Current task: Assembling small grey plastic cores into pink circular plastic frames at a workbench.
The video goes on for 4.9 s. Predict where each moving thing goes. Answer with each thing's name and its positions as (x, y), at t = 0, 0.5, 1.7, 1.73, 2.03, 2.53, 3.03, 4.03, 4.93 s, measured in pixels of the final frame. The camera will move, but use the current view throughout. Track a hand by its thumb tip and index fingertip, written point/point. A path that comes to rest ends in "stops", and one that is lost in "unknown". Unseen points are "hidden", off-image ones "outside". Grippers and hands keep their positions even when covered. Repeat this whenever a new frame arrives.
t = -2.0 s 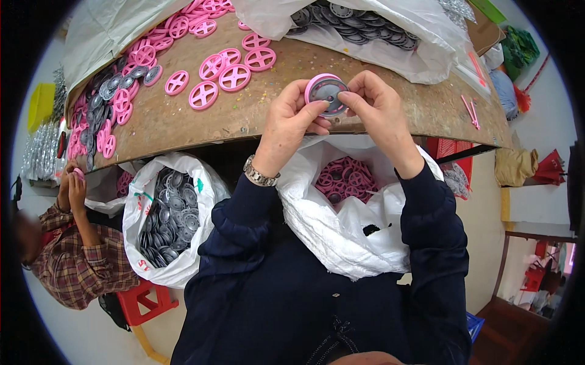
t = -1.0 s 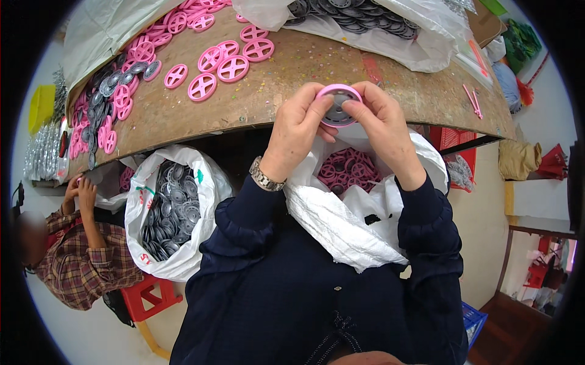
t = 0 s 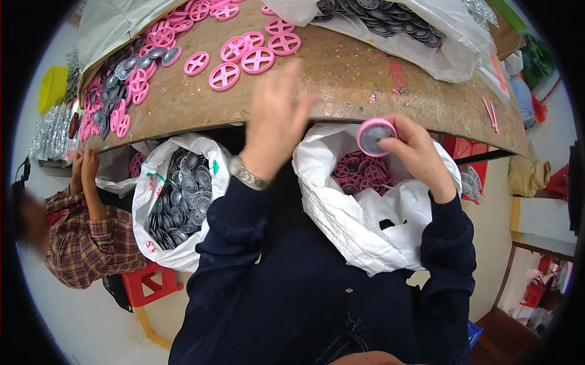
pink spoked plastic frame: (224, 76) (227, 75) (309, 74) (308, 74) (309, 73) (311, 76) (319, 78) (359, 100) (365, 106)
grey plastic core disc: hidden hidden (372, 4) (372, 4) (372, 4) (373, 14) (374, 34) (364, 102) (370, 111)
left hand: (313, 98)/(298, 62) (241, 78)/(213, 60) (319, 94)/(292, 45) (319, 94)/(292, 46) (319, 94)/(291, 45) (320, 96)/(293, 45) (328, 100)/(298, 43) (349, 106)/(352, 91) (353, 115)/(357, 96)
right hand: (386, 144)/(380, 126) (391, 146)/(389, 138) (387, 23)/(389, 22) (387, 25)/(389, 24) (398, 33)/(403, 32) (364, 21)/(384, 16) (387, 37)/(388, 40) (364, 97)/(367, 84) (370, 106)/(367, 99)

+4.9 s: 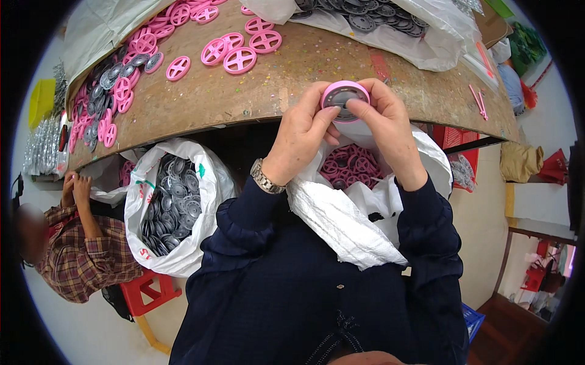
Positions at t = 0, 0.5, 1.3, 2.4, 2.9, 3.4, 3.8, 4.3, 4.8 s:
pink spoked plastic frame: (346, 99) (360, 121) hidden hidden hidden hidden hidden hidden hidden
grey plastic core disc: (345, 104) (357, 123) hidden hidden hidden hidden hidden hidden hidden
pink spoked plastic frame: (239, 60) (239, 60) (246, 62) (288, 74) (287, 74) (307, 77) (324, 86) (329, 87) (341, 95)
grey plastic core disc: hidden hidden hidden hidden (372, 24) (350, 53) (330, 80) (329, 90) (341, 104)
left hand: (335, 110)/(338, 90) (338, 119)/(335, 95) (259, 66)/(238, 45) (298, 89)/(275, 46) (299, 89)/(271, 43) (318, 97)/(288, 40) (332, 105)/(315, 45) (324, 94)/(324, 73) (330, 94)/(331, 93)
right hand: (351, 100)/(348, 93) (361, 128)/(358, 110) (375, 36)/(380, 30) (351, 22)/(373, 18) (373, 22)/(385, 29) (361, 53)/(366, 58) (338, 81)/(351, 82) (340, 89)/(340, 73) (343, 96)/(342, 91)

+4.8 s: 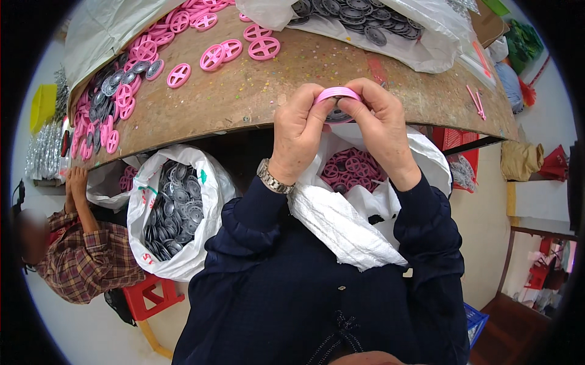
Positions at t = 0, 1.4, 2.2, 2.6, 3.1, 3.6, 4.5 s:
pink spoked plastic frame: (263, 48) (265, 46) (296, 77) (311, 80) (333, 93) (335, 103) (368, 134)
grey plastic core disc: (376, 36) (376, 36) (379, 33) (347, 60) (333, 97) (335, 108) (366, 136)
left hand: (326, 100)/(328, 98) (282, 53)/(261, 41) (269, 66)/(297, 70) (281, 66)/(315, 72) (308, 79)/(333, 87) (327, 95)/(329, 97) (310, 93)/(299, 65)
right hand: (340, 101)/(339, 96) (384, 142)/(383, 132) (366, 35)/(380, 38) (351, 61)/(342, 57) (336, 96)/(336, 82) (335, 110)/(342, 101) (379, 147)/(370, 127)

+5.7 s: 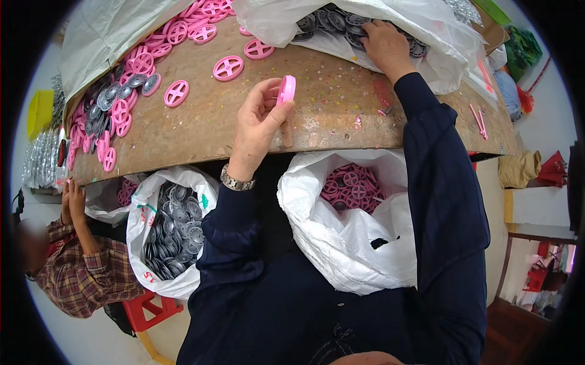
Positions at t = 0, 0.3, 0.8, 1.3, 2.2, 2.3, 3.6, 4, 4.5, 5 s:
pink spoked plastic frame: (286, 94) (273, 90) (305, 103) (326, 122) (336, 138) (337, 138) (365, 166) hidden hidden hidden
grey plastic core disc: hidden hidden (335, 88) (326, 115) (334, 136) (335, 136) (364, 165) hidden hidden hidden
pink spoked plastic frame: (228, 68) (228, 68) (228, 68) (228, 68) (228, 68) (228, 68) (228, 68) (232, 65) (267, 65) (292, 94)
left hand: (291, 102)/(282, 81) (258, 86)/(274, 80) (272, 88)/(310, 91) (290, 99)/(330, 103) (331, 142)/(331, 125) (331, 141)/(332, 124) (308, 110)/(296, 84) (245, 67)/(223, 53) (260, 70)/(254, 63) (263, 85)/(299, 86)
right hand: (363, 35)/(365, 28) (365, 32)/(369, 27) (349, 86)/(343, 77) (353, 133)/(339, 114) (344, 136)/(340, 128) (345, 135)/(341, 127) (373, 168)/(367, 151) (390, 162)/(391, 156) (369, 50)/(373, 38) (366, 45)/(371, 40)

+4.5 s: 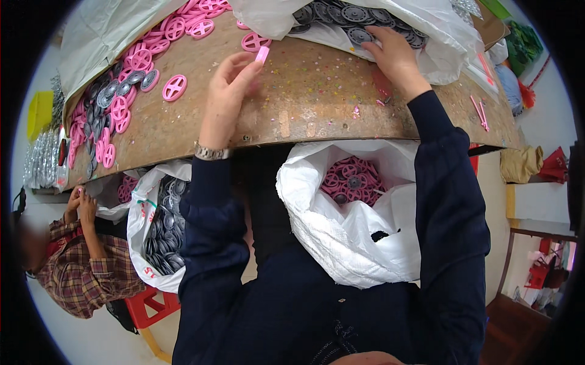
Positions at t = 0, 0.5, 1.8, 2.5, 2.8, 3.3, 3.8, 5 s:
pink spoked plastic frame: (261, 57) (286, 85) (324, 108) (327, 115) (336, 119) (358, 151) hidden hidden
grey plastic core disc: (360, 36) (366, 34) (324, 115) (327, 122) (335, 125) (356, 156) hidden hidden
pink spoked plastic frame: (175, 88) (175, 88) (175, 88) (175, 88) (175, 88) (175, 88) (177, 84) (283, 86)
left hand: (254, 63)/(249, 56) (258, 77)/(294, 77) (321, 110)/(328, 100) (317, 105)/(325, 106) (331, 126)/(331, 102) (275, 104)/(256, 69) (191, 82)/(172, 73) (300, 106)/(265, 57)
right hand: (364, 41)/(368, 29) (361, 36)/(366, 32) (339, 103)/(334, 94) (336, 117)/(336, 106) (341, 123)/(339, 108) (367, 156)/(361, 141) (380, 163)/(377, 150) (355, 17)/(359, 16)

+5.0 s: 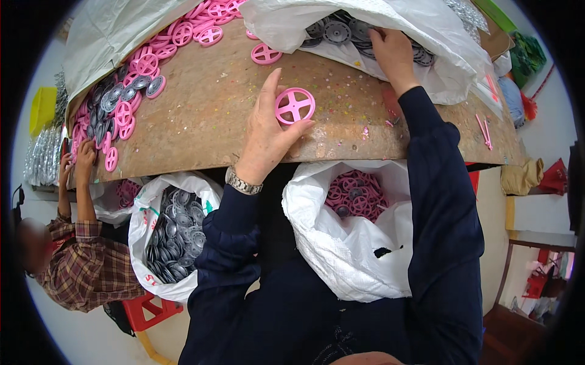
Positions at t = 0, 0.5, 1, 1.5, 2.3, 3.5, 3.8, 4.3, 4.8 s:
pink spoked plastic frame: (294, 106) (325, 122) (339, 136) (354, 151) (360, 159) (360, 160) (367, 170) (381, 222) hidden
grey plastic core disc: hidden (340, 108) (340, 120) (345, 137) (352, 147) (352, 143) (360, 153) (380, 216) hidden
left hand: (309, 125)/(276, 72) (332, 136)/(311, 72) (340, 140)/(321, 91) (341, 142)/(341, 123) (344, 146)/(345, 138) (343, 146)/(346, 125) (351, 154)/(354, 138) (278, 73)/(259, 60) (279, 59)/(259, 49)
right hand: (366, 32)/(370, 31) (352, 104)/(356, 108) (354, 121)/(360, 113) (357, 134)/(354, 117) (359, 143)/(351, 131) (363, 135)/(353, 132) (370, 139)/(358, 140) (387, 199)/(391, 189) (377, 95)/(374, 88)

